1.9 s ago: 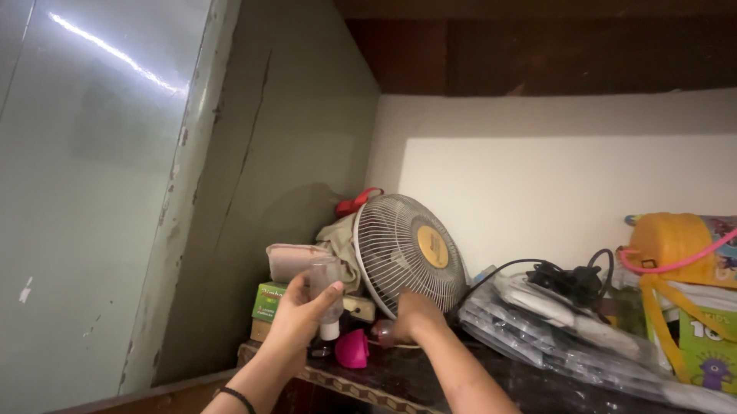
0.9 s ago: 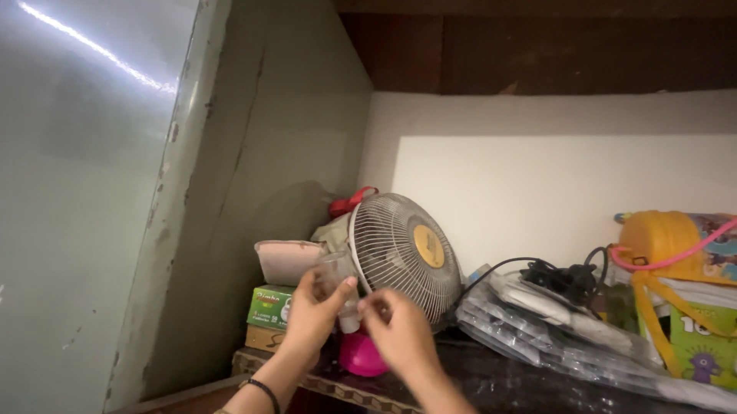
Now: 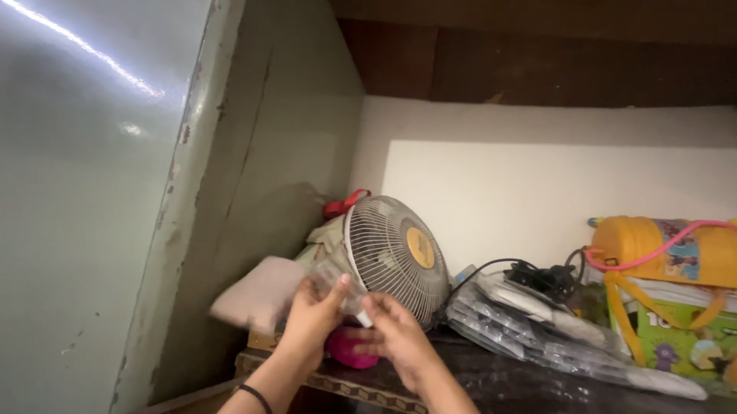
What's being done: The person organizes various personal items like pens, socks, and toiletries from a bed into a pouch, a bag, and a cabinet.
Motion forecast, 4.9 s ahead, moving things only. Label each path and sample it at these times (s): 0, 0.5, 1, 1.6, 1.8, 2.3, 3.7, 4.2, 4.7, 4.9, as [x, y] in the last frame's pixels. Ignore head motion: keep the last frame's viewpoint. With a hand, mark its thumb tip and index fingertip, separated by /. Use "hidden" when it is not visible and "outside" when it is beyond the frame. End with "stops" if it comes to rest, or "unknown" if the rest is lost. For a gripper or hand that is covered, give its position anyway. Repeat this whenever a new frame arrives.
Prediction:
small clear bottle with white cap: [341, 291] [394, 325] [383, 328] [375, 316] stops
left hand: [345, 279]/[330, 276] [342, 316]/[342, 307] [333, 318]/[338, 309] [316, 336]/[322, 323] [309, 367]/[312, 355] outside unknown
right hand: [372, 303]/[364, 301] [400, 306]/[411, 295] [379, 343]/[394, 308] [380, 343]/[405, 312] [387, 354]/[397, 334] outside unknown

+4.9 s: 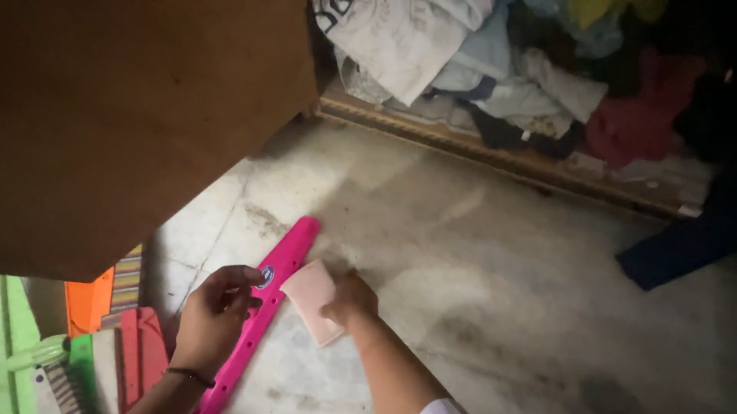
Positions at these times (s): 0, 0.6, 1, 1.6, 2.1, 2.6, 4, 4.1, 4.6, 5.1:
pale pink pouch: [313, 301] [353, 185] hidden hidden hidden hidden hidden hidden hidden hidden
left hand: [245, 289]/[257, 280] [167, 203]/[187, 177] outside unknown
right hand: [322, 310]/[351, 267] [350, 216]/[371, 185] unknown

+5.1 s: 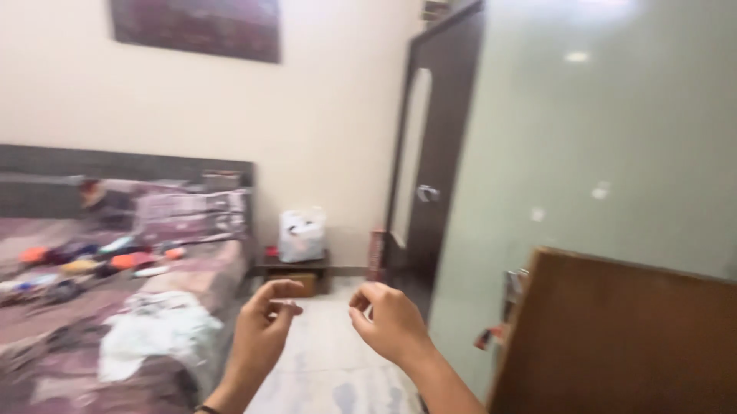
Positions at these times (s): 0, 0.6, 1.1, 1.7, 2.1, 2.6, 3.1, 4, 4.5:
left hand: [289, 299]/[296, 284] [133, 388]/[145, 367] [18, 362]/[31, 346] [31, 305]/[40, 293] [91, 260]/[98, 253] [123, 225]/[127, 219] [154, 210]/[157, 207] [152, 225]/[152, 223] [133, 260]/[132, 257]
right hand: [351, 310]/[356, 308] [250, 349]/[253, 345] [156, 318]/[159, 312] [157, 270]/[158, 265] [187, 227]/[187, 224] [203, 202]/[203, 201] [210, 194]/[210, 194] [203, 206]/[201, 206] [181, 241]/[180, 235]

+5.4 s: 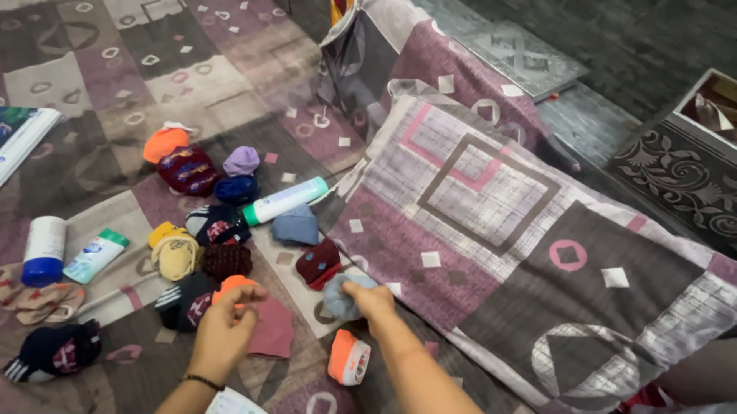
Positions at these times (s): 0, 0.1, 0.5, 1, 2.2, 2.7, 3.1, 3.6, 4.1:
light grey-blue rolled socks: [346, 296] [337, 309] [332, 374] [485, 331] outside outside outside outside outside
orange and white rolled socks: [349, 358] [349, 358] [348, 341] [559, 325] outside outside outside outside outside
left hand: [253, 310]/[261, 294] [255, 307]/[263, 293] [257, 316]/[264, 298] [378, 304]/[387, 292] outside outside/[736, 407] outside/[727, 399] outside outside
right hand: [344, 287]/[349, 294] [339, 304]/[342, 307] [327, 389]/[346, 353] [485, 345]/[484, 328] outside outside outside outside outside

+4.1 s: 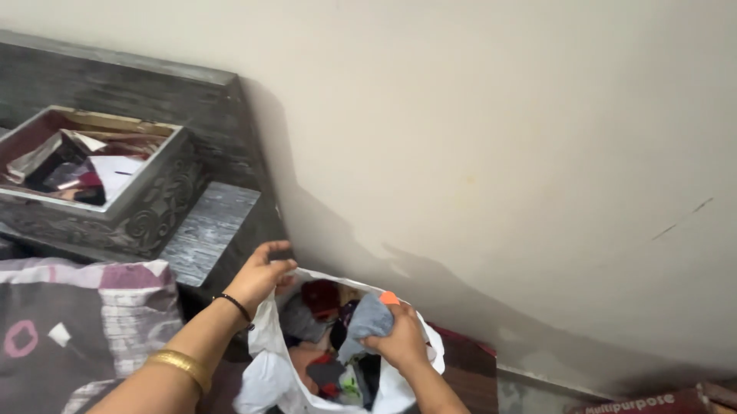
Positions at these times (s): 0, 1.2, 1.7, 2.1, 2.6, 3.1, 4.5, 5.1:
light grey-blue rolled socks: [366, 325] [337, 328] stops
orange and white rolled socks: [389, 299] [349, 300] stops
white plastic bag: [340, 348] [355, 330] [353, 339] [380, 341] stops
left hand: [291, 264]/[289, 246] [282, 272]/[298, 251] [293, 298]/[302, 267] [205, 363]/[211, 329] outside outside outside outside
right hand: [362, 343]/[386, 303] [439, 281]/[432, 276] [390, 305]/[391, 283] [281, 355]/[284, 327] outside/[81, 397] outside outside outside

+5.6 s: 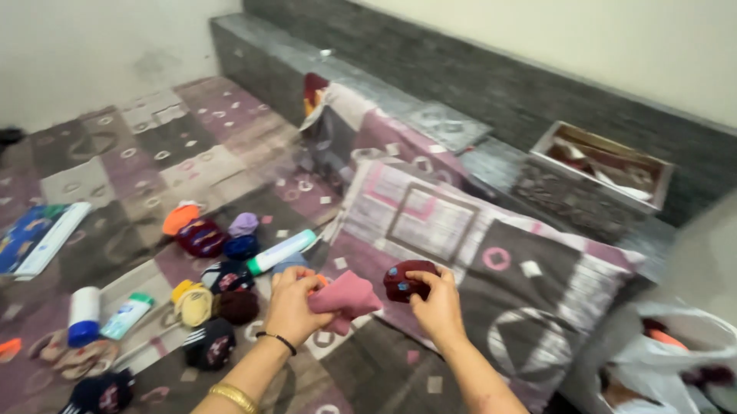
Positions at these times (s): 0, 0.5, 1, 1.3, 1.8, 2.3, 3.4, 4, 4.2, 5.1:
maroon rolled socks with blue dots: [409, 281] [542, 308] outside outside hidden hidden hidden hidden hidden hidden
dusty pink folded sock: [344, 299] [507, 301] [686, 336] [716, 339] [731, 358] outside hidden hidden hidden hidden
bright orange rolled socks: [322, 279] [451, 273] [583, 297] [605, 301] [625, 348] outside [655, 371] [696, 380] stops
white plastic bag: [674, 362] [674, 362] [674, 362] [674, 362] [674, 362] [674, 362] [698, 410] [708, 399] stops
left hand: [331, 316]/[324, 290] [473, 315]/[470, 286] [629, 347]/[628, 311] [656, 348]/[653, 314] [706, 366]/[679, 325] outside [673, 351]/[663, 327] [701, 326]/[718, 317] [647, 310]/[663, 302] [261, 316]/[269, 300]
right hand: [415, 296]/[411, 273] [551, 323]/[551, 298] outside outside outside/[724, 357] outside [713, 370]/[714, 358] outside [720, 331]/[714, 321] [343, 314]/[343, 305]

